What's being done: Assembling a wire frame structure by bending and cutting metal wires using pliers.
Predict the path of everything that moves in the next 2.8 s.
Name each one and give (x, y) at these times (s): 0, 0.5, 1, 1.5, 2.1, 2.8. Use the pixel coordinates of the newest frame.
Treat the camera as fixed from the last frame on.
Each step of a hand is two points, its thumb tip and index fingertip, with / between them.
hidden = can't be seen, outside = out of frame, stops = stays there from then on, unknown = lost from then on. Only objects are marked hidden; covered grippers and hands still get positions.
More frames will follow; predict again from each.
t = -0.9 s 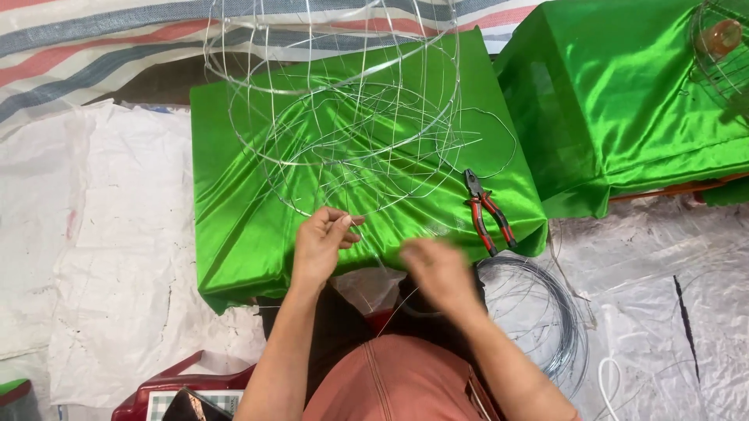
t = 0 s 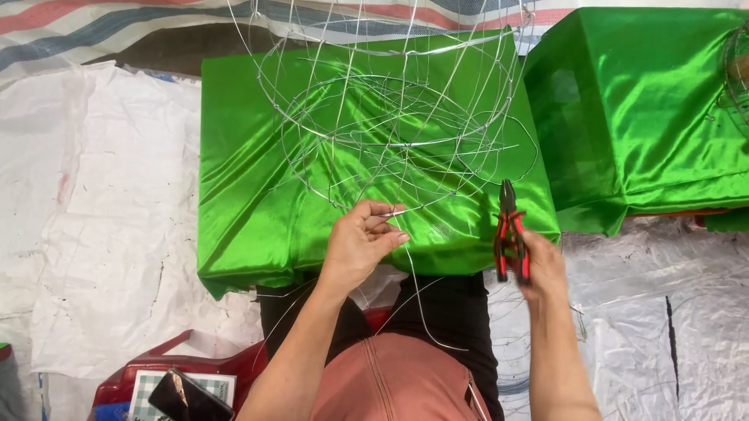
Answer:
red and black pliers: (510, 229) (409, 268) (413, 245) (411, 246) (407, 248) (415, 230)
left hand: (407, 238)/(393, 208) (425, 230)/(408, 200) (429, 232)/(412, 205) (433, 236)/(413, 205) (402, 199)/(405, 207) (387, 195)/(402, 203)
right hand: (524, 237)/(516, 234) (407, 314)/(398, 285) (405, 299)/(402, 274) (402, 294)/(400, 270) (403, 293)/(396, 269) (417, 270)/(401, 253)

